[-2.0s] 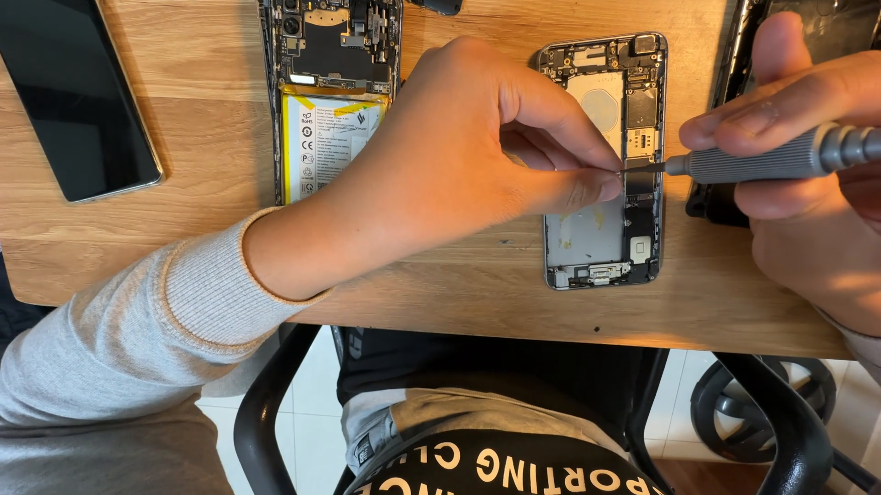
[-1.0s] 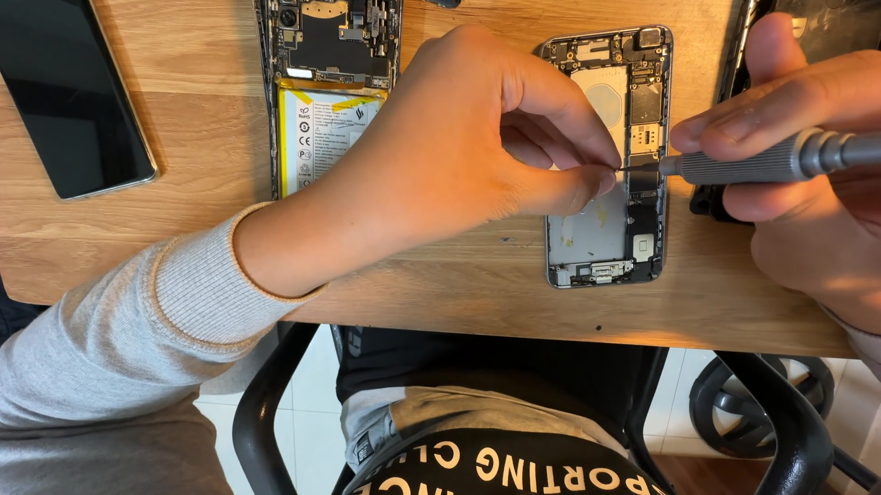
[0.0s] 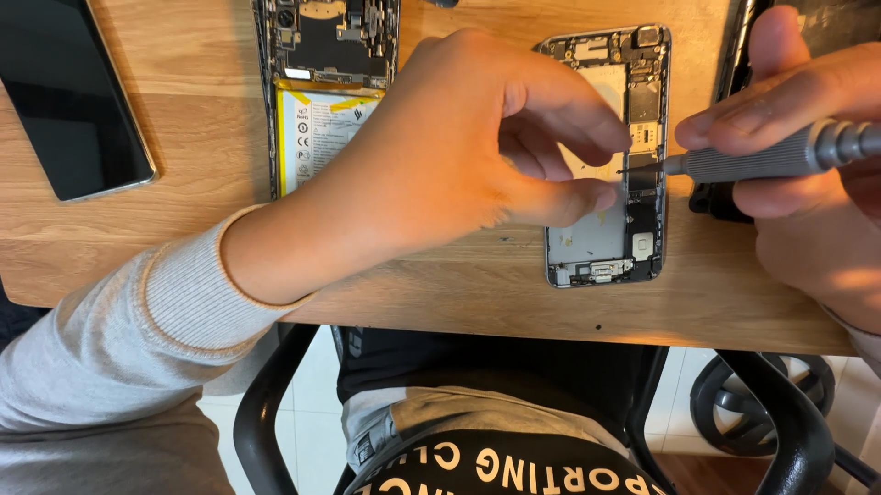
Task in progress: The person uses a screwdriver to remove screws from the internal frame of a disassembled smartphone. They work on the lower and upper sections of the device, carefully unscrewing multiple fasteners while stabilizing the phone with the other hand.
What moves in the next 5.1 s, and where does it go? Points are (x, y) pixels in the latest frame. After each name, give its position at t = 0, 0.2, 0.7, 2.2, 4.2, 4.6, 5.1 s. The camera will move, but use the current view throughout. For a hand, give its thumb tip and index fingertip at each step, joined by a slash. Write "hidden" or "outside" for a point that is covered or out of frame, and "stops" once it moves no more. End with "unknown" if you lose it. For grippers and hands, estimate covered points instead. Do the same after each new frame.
gray precision screwdriver: (768, 157) (800, 110) outside (641, 1) (679, 24) (673, 127) (790, 128)
left hand: (608, 201)/(621, 176) (582, 250)/(545, 262) (611, 337)/(600, 312) (621, 342)/(573, 320) (599, 325)/(574, 310) (602, 332)/(570, 318) (626, 294)/(643, 294)
right hand: (753, 150)/(748, 143) (826, 86)/(774, 77) outside (636, 30)/outside (732, 10)/(716, 40) (656, 153)/(703, 99) (753, 122)/(723, 111)

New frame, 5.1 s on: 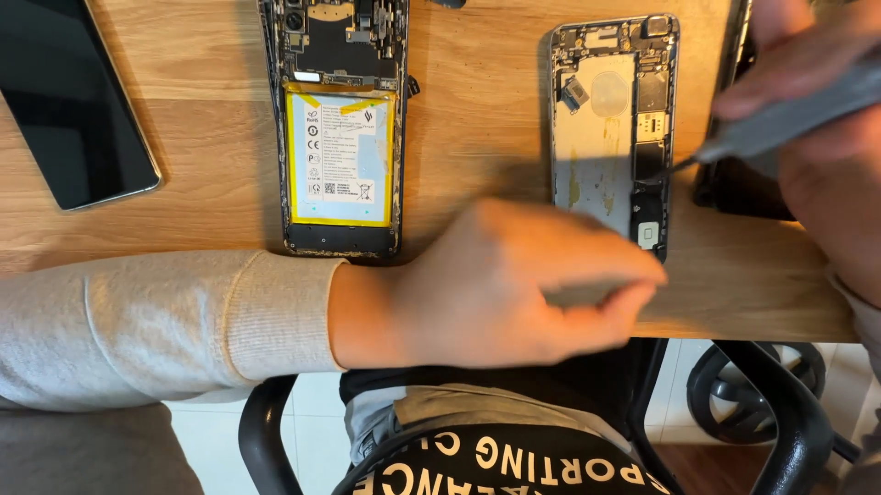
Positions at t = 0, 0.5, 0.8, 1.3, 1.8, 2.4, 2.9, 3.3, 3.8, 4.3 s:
gray precision screwdriver: (787, 121) (805, 133) (802, 136) (809, 151) (800, 166) (812, 139) outside outside outside outside
left hand: (636, 286)/(653, 285) (640, 218)/(651, 191) (642, 223)/(652, 194) (636, 217)/(647, 202) (640, 221)/(647, 206) (632, 256)/(655, 241) (618, 320)/(617, 312) (615, 317)/(619, 307) (613, 311)/(613, 302) (610, 310)/(616, 301)
right hand: (753, 116)/(722, 106) (857, 132)/(798, 104) (841, 137)/(788, 106) (831, 139)/(811, 140) (824, 138)/(792, 139) (806, 104)/(797, 102) outside outside/(693, 37) (623, 2)/outside outside

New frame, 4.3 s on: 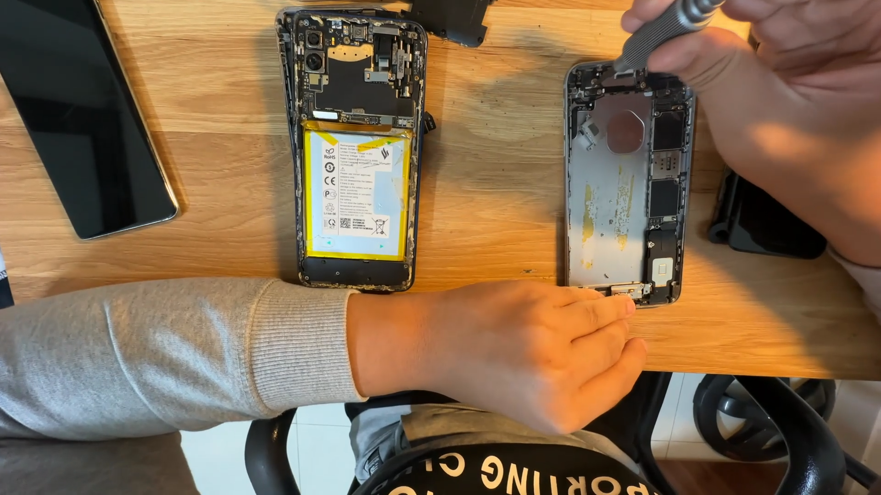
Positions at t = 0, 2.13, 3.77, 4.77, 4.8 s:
gray precision screwdriver: (677, 21) (749, 17) hidden (715, 31) (715, 31)
right hand: (664, 22)/(663, 27) (750, 16)/(728, 4) unknown

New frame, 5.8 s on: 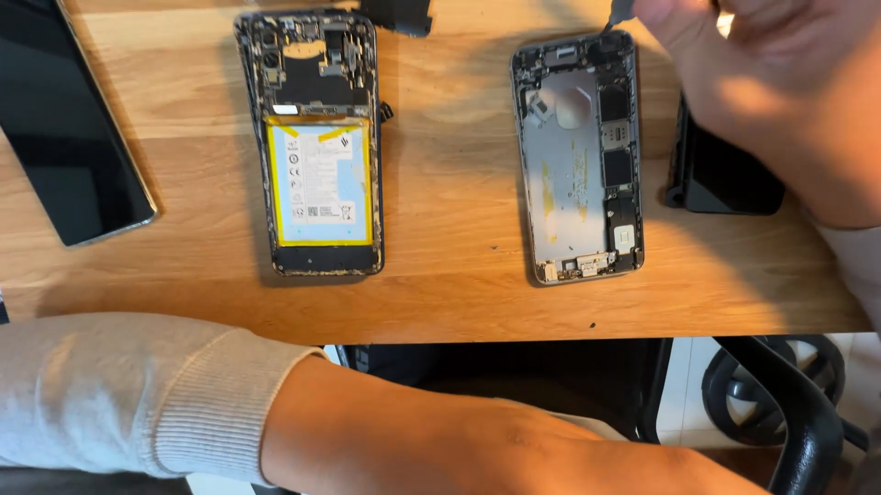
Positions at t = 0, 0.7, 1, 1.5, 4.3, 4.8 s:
gray precision screwdriver: (622, 10) outside outside outside (648, 8) (692, 21)
left hand: (649, 483)/(773, 485) (604, 344)/(576, 348) (606, 341)/(573, 346) (610, 327)/(562, 347) (602, 310)/(561, 335) (606, 313)/(568, 333)
right hand: (637, 13)/(804, 62) outside/(693, 46) outside/(657, 0) outside/(755, 64) outside unknown

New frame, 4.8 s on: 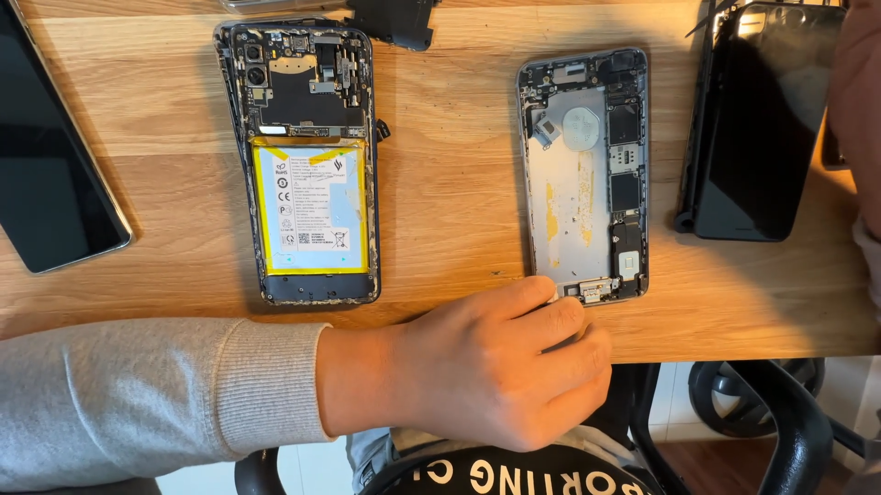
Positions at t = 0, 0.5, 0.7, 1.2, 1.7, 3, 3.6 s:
gray precision screwdriver: (701, 33) (747, 48) (691, 136) (634, 222) (612, 238) (704, 209) (697, 214)
left hand: (613, 350)/(570, 367) (610, 348)/(587, 334) (608, 365)/(586, 344) (561, 433)/(514, 441) (574, 417)/(524, 426) (589, 303)/(597, 283) (587, 301)/(592, 299)

